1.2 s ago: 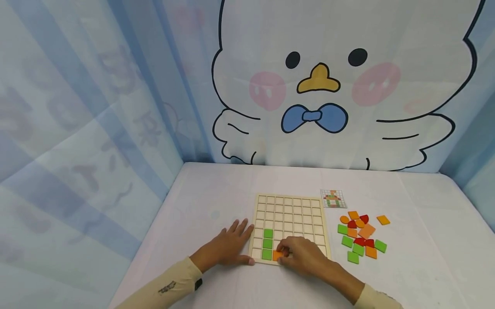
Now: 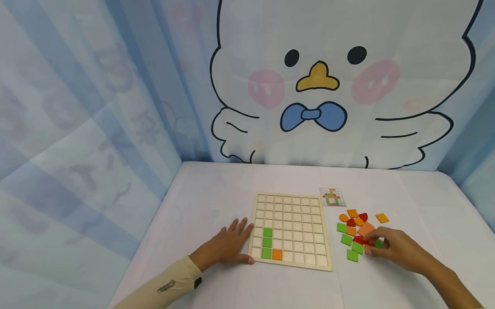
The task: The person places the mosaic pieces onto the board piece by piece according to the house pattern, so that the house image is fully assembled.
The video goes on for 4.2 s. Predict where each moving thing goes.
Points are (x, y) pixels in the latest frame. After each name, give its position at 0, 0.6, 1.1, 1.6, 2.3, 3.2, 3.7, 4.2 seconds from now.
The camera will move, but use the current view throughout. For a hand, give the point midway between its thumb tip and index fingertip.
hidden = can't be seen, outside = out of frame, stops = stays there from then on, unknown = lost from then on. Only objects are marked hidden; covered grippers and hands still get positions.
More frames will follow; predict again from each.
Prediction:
orange square tile: (369, 251) (370, 249) (370, 249) (371, 250) (371, 250) (361, 248) (344, 247) (334, 247)
right hand: (363, 246) (368, 248) (368, 249) (368, 250) (368, 251) (357, 248) (345, 247) (334, 247)

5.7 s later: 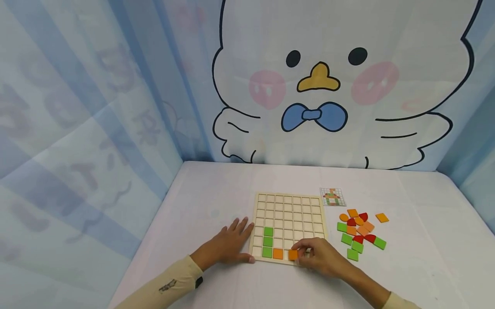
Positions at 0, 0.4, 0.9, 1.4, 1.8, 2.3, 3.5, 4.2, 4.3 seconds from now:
right hand: (295, 255) (292, 255) (290, 254) (289, 254) (290, 255) (301, 258) (350, 253) (350, 253) (347, 250)

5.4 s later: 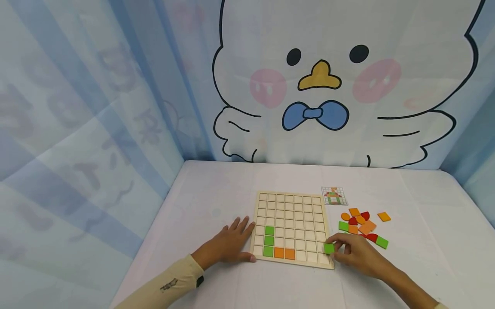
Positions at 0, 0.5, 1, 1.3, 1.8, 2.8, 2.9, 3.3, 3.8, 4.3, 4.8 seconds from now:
green square tile: (329, 249) (314, 251) (304, 254) stops
right hand: (328, 248) (315, 250) (305, 253) (303, 255) (302, 255) (301, 255) (301, 255) (301, 255) (318, 247) (356, 240) (379, 240)

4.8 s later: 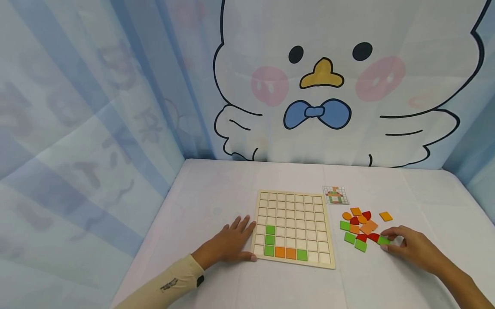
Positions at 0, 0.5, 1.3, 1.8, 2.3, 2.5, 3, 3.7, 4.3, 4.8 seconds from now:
green square tile: (384, 241) (384, 241) (384, 240) (380, 239) (365, 238) (357, 240) (339, 241) (318, 242) (305, 243) (302, 243)
right hand: (380, 240) (382, 240) (381, 240) (377, 238) (360, 237) (355, 238) (337, 239) (318, 242) (307, 242) (302, 243)

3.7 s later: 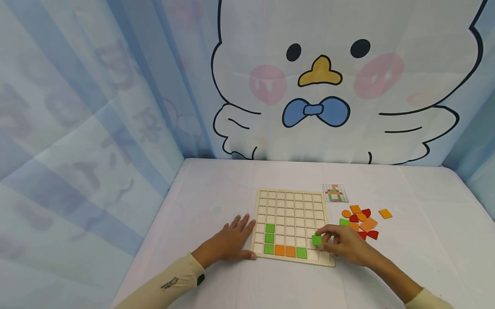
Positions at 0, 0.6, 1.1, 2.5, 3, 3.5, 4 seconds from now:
green square tile: (317, 240) (305, 241) stops
right hand: (318, 240) (306, 241) (302, 241) (304, 241) (331, 238) (356, 241) (359, 239)

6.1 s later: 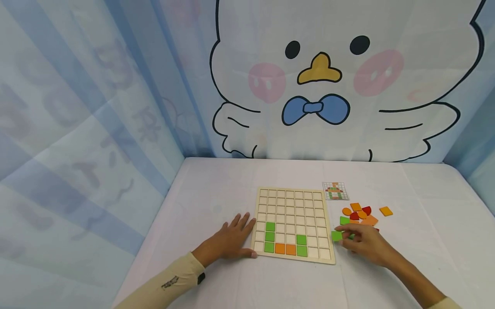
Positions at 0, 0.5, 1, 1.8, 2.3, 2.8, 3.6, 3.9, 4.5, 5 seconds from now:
green square tile: (336, 236) (325, 235) (313, 233) (304, 229) stops
right hand: (336, 235) (326, 234) (314, 232) (305, 228) (302, 228) (301, 228) (301, 228) (303, 227) (334, 225) (364, 231)

